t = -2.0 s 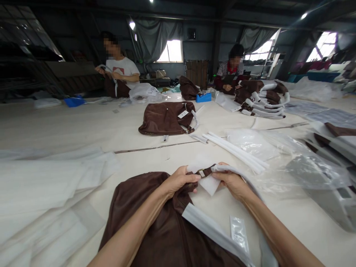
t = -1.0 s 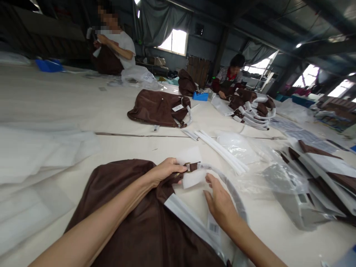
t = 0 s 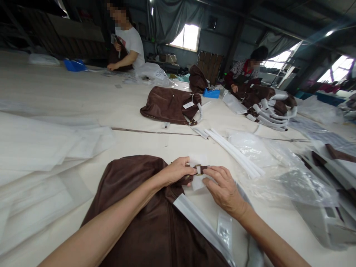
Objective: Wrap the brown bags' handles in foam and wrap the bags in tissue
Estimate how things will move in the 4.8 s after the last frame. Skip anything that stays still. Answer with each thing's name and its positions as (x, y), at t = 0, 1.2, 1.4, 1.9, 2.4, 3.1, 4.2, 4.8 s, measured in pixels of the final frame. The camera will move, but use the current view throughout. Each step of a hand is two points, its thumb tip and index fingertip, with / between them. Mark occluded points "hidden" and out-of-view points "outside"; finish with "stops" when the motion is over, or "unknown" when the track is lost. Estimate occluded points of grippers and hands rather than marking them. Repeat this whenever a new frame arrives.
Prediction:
brown leather handbag: (142, 219) (154, 205) (155, 205) (147, 205) (145, 208) (147, 214) (184, 202) (175, 198)
small white foam piece: (198, 172) (205, 171) (204, 171) (202, 170) (202, 174) (202, 174) (206, 171) (204, 172)
left hand: (200, 172)/(200, 169) (205, 179)/(203, 175) (204, 179)/(204, 175) (200, 170)/(202, 165) (193, 174)/(198, 171) (204, 176)/(200, 180) (210, 177)/(199, 180) unknown
right hand: (210, 181)/(203, 182) (214, 181)/(209, 163) (213, 184)/(204, 173) (210, 172)/(201, 167) (212, 174)/(203, 175) (213, 175)/(203, 181) (351, 212)/(355, 222) outside

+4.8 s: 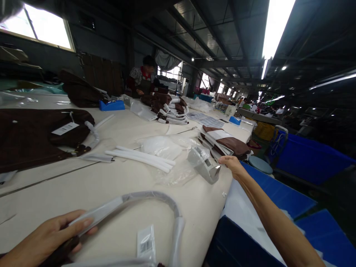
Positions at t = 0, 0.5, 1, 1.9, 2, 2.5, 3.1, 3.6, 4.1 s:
small white foam piece: (97, 216) (95, 217) (90, 218) (87, 215) (87, 216) (90, 212) (87, 212) (96, 214) (90, 215)
piece of clear tape: (217, 162) (220, 193) (90, 219) (83, 232) (82, 234) (83, 229) (84, 225) hidden hidden
right hand: (216, 161)/(219, 164) (217, 184)/(223, 192) (97, 219)/(98, 232) (89, 224)/(88, 237) (89, 227)/(87, 236) (86, 228)/(88, 235) (84, 226)/(83, 232) (97, 218)/(100, 219) (94, 222)/(89, 222)

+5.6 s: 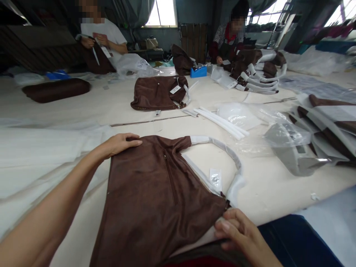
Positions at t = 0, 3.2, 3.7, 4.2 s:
brown leather handbag: (153, 197) hidden hidden (210, 168)
long narrow white wrapping strip: hidden outside outside (306, 191)
right hand: (225, 221)/(224, 220) outside outside (338, 251)/(319, 213)

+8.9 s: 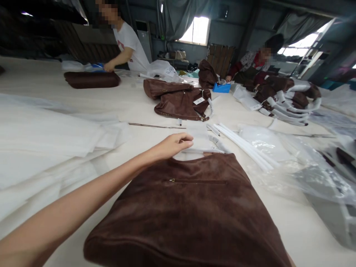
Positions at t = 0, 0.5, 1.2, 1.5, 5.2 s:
brown leather handbag: (192, 211) (202, 215) (208, 207) (211, 220) (225, 193)
left hand: (191, 146)/(193, 143) (178, 205)/(176, 205) (205, 227)/(201, 212) outside/(159, 222) outside/(132, 259)

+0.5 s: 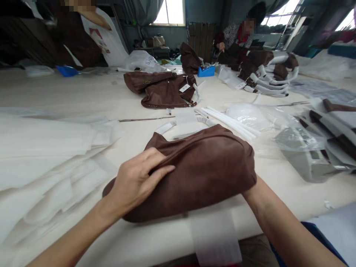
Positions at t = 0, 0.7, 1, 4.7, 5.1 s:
brown leather handbag: (192, 174) (199, 173) (202, 179) (211, 158) (205, 157)
wide white wrapping sheet: hidden hidden hidden (137, 173) (206, 196)
left hand: (171, 170)/(170, 171) (196, 183)/(193, 176) (168, 221)/(161, 188) (134, 227)/(141, 207) (226, 222)/(225, 220)

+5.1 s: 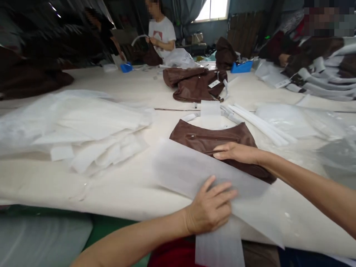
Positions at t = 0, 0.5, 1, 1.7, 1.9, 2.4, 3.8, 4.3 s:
brown leather handbag: (220, 148) (214, 149) (210, 150) (214, 149) (212, 150) (212, 151) (216, 158) (208, 154)
wide white wrapping sheet: (214, 185) (215, 192) (213, 192) (211, 183) (210, 182) (213, 182) (202, 191) (210, 185)
left hand: (229, 213)/(228, 212) (230, 196)/(235, 190) (212, 170)/(212, 173) (201, 170)/(201, 157) (196, 169)/(194, 156) (196, 171)/(194, 158) (170, 168)/(179, 170) (195, 167)/(203, 156)
right hand: (213, 156)/(213, 162) (215, 162)/(220, 166) (217, 162)/(213, 163) (240, 172)/(243, 169) (245, 171)/(249, 163) (254, 173)/(259, 168) (244, 183)/(226, 178) (236, 183)/(221, 181)

